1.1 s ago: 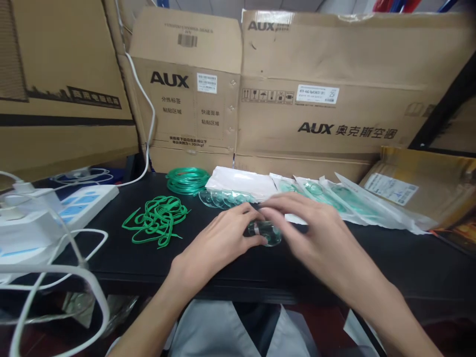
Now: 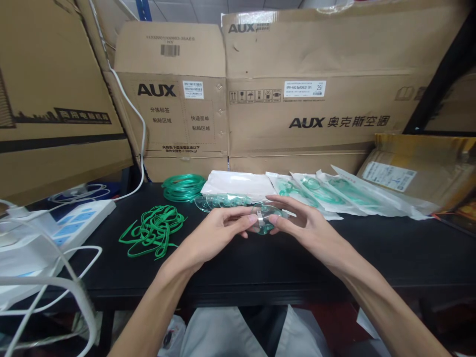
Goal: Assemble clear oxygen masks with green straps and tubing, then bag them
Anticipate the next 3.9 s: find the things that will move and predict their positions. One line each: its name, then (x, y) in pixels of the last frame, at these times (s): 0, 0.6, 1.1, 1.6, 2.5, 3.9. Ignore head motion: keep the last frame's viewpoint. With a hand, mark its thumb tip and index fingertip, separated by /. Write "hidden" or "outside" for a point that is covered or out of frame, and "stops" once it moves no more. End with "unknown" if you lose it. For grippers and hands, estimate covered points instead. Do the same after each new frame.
clear oxygen mask: (263, 220) (267, 230) (268, 225) (270, 227) (271, 234) (266, 237)
left hand: (260, 216)/(266, 218) (264, 219)/(263, 214) (266, 220)/(265, 223) (266, 219)/(266, 223) (268, 237)/(269, 219) (255, 240)/(263, 227)
right hand: (270, 215)/(265, 200) (265, 221)/(257, 214) (267, 215)/(261, 203) (269, 217)/(263, 207) (266, 222)/(259, 217) (263, 236)/(260, 228)

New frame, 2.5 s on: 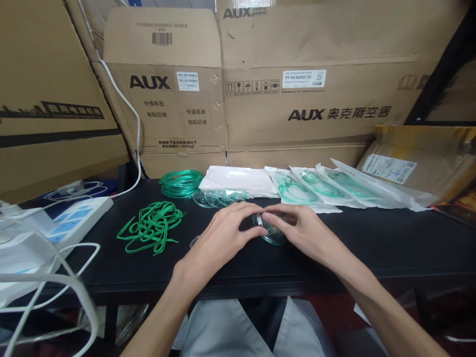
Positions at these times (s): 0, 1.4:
left hand: (267, 231)/(268, 213) (254, 234)/(261, 221)
right hand: (264, 216)/(257, 212) (261, 230)/(258, 222)

